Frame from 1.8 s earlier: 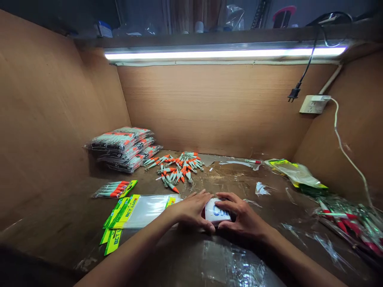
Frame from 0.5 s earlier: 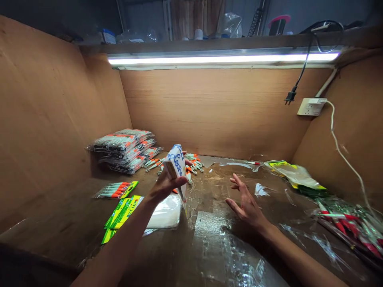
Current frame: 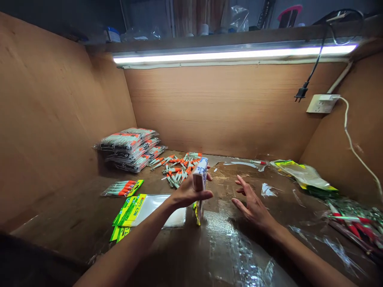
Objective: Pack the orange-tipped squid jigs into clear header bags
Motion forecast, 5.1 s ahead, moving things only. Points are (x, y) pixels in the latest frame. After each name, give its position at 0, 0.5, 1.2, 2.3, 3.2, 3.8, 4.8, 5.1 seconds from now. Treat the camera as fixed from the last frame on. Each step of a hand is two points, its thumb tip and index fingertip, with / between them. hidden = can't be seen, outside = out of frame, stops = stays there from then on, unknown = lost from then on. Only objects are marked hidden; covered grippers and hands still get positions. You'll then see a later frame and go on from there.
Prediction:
folded white card with blue lettering: (200, 175) (203, 189) (240, 178) (247, 169) stops
clear header bag of squid jigs: (199, 207) (197, 226) (202, 223) (206, 219) (212, 208) (212, 213) stops
left hand: (206, 189)/(208, 175) (190, 184)/(214, 184) (186, 168)/(210, 169) (217, 210)/(215, 208) (222, 205)/(216, 182) (222, 212)/(222, 191) (213, 216)/(217, 204) (211, 212)/(214, 199)
right hand: (235, 197)/(238, 176) (208, 172)/(203, 169) (244, 163)/(250, 156) (237, 193)/(234, 193) (217, 211)/(216, 216) (238, 192)/(233, 187) (230, 205)/(225, 203) (229, 206)/(224, 204)

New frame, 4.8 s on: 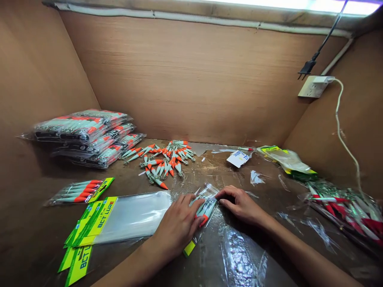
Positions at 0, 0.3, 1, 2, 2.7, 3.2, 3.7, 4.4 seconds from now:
clear header bag of squid jigs: (203, 214) (203, 212) (203, 213) (201, 214) (200, 215) (199, 218) (210, 219) (210, 217)
left hand: (203, 217)/(207, 202) (200, 213)/(204, 196) (202, 211)/(203, 207) (202, 213)/(202, 199) (204, 213)/(202, 200) (200, 207)/(198, 193) (211, 208)/(212, 187) (218, 205)/(217, 194)
right hand: (222, 201)/(216, 199) (221, 202)/(215, 200) (220, 207)/(213, 195) (219, 213)/(210, 196) (217, 211)/(210, 198) (217, 203)/(218, 204) (229, 199)/(228, 202) (221, 188)/(220, 196)

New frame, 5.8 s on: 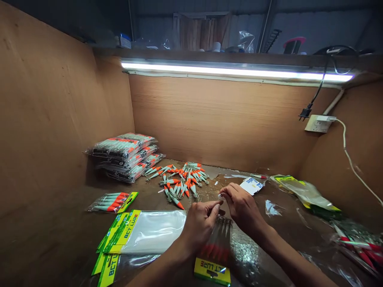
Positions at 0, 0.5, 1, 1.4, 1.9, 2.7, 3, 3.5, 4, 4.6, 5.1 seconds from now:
folded white card with blue lettering: (251, 187) (251, 187) (251, 187) (251, 187) (251, 187) (251, 187) (251, 187) (251, 187) (251, 187) (228, 192) (217, 223)
clear header bag of squid jigs: (217, 245) (218, 235) (219, 238) (222, 263) (227, 268) (224, 279) (224, 279) (201, 257) (115, 195) (106, 195) (106, 195)
left hand: (221, 206)/(228, 208) (212, 196)/(215, 194) (219, 205)/(220, 203) (225, 222)/(224, 226) (228, 249)/(229, 227) outside/(228, 250) (217, 254)/(221, 222) (197, 231)/(193, 218) (113, 205)/(111, 191) (210, 233)/(203, 190) (209, 248)/(207, 207)

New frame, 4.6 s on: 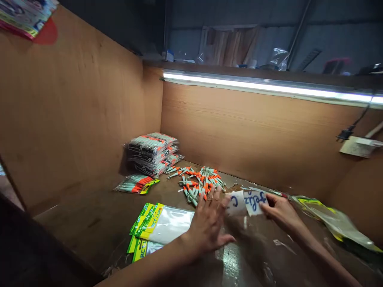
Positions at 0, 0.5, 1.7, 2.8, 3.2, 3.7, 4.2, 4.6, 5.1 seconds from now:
folded white card with blue lettering: (245, 203) (232, 232) (227, 227) (243, 250) (232, 217) (225, 224) (239, 260) (243, 262) (229, 229)
orange-tipped squid jig: hidden hidden (234, 229) (237, 254) (229, 225) (230, 234) (234, 275) (235, 276) (232, 238)
orange-tipped squid jig: hidden hidden hidden hidden (245, 192) (241, 224) (235, 268) (236, 268) (232, 232)
orange-tipped squid jig: hidden hidden hidden hidden hidden hidden hidden (207, 192) (246, 222)
left hand: (232, 239)/(228, 195) (229, 253)/(228, 213) (224, 245)/(226, 210) (227, 266)/(228, 226) (222, 240)/(220, 204) (224, 244)/(223, 209) (223, 282)/(233, 235) (221, 286)/(235, 237) (223, 250)/(226, 212)
right hand: (260, 205)/(257, 205) (188, 183)/(195, 185) (237, 228)/(239, 235) (191, 178)/(194, 180) (247, 190)/(246, 187) (231, 226)/(232, 229) (200, 204)/(205, 207) (207, 190)/(205, 197) (257, 227)/(253, 225)

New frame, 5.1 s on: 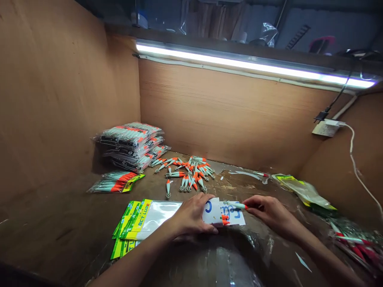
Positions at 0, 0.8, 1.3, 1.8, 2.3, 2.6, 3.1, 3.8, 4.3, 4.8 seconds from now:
folded white card with blue lettering: (220, 213) (221, 223) (221, 226) (221, 213) (220, 217) (221, 224) (222, 223) (226, 221) (229, 232) (228, 234)
orange-tipped squid jig: (225, 223) (226, 230) (227, 239) (225, 223) (226, 230) (226, 237) (227, 236) (231, 235) (236, 247) (236, 248)
orange-tipped squid jig: (224, 218) (226, 224) (227, 233) (225, 217) (226, 224) (226, 230) (227, 230) (231, 229) (236, 240) (236, 242)
orange-tipped squid jig: (237, 206) (231, 217) (226, 226) (224, 211) (226, 218) (226, 224) (227, 224) (231, 223) (235, 234) (235, 235)
orange-tipped squid jig: hidden hidden (187, 164) (236, 203) (225, 212) (226, 218) (226, 217) (230, 217) (234, 228) (235, 229)
orange-tipped squid jig: hidden hidden hidden hidden hidden hidden (212, 174) (232, 211) (233, 217) (234, 223)
left hand: (217, 237)/(217, 200) (218, 246)/(220, 212) (219, 252)/(221, 209) (215, 233)/(217, 198) (217, 240)/(218, 203) (219, 246)/(220, 207) (219, 248)/(221, 206) (220, 245)/(225, 207) (225, 258)/(230, 217) (196, 197)/(205, 199)
right hand: (247, 209)/(243, 207) (182, 182)/(175, 186) (191, 173)/(187, 178) (247, 205)/(243, 202) (221, 196)/(219, 199) (196, 179)/(191, 181) (214, 175)/(210, 180) (239, 213)/(238, 214) (233, 222)/(233, 223) (239, 226)/(233, 223)

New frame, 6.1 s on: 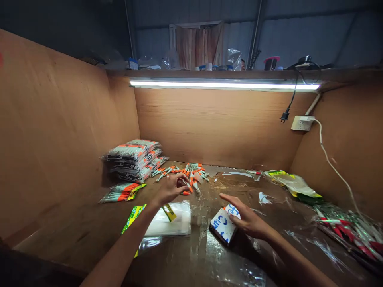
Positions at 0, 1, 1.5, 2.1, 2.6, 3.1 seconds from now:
folded white card with blue lettering: (225, 223) (239, 220) (255, 224) (255, 224) (245, 224) (243, 221)
clear bag with yellow-green header: (178, 203) (189, 200) (207, 214) (203, 223) (202, 218) (199, 221)
left hand: (191, 189)/(189, 185) (199, 195)/(195, 199) (209, 208)/(208, 196) (214, 216)/(211, 204) (208, 206)/(205, 214) (207, 210)/(203, 216)
right hand: (231, 217)/(221, 196) (240, 232)/(236, 213) (217, 205)/(217, 208) (221, 218)/(219, 220) (250, 242)/(249, 211) (263, 242)/(243, 207)

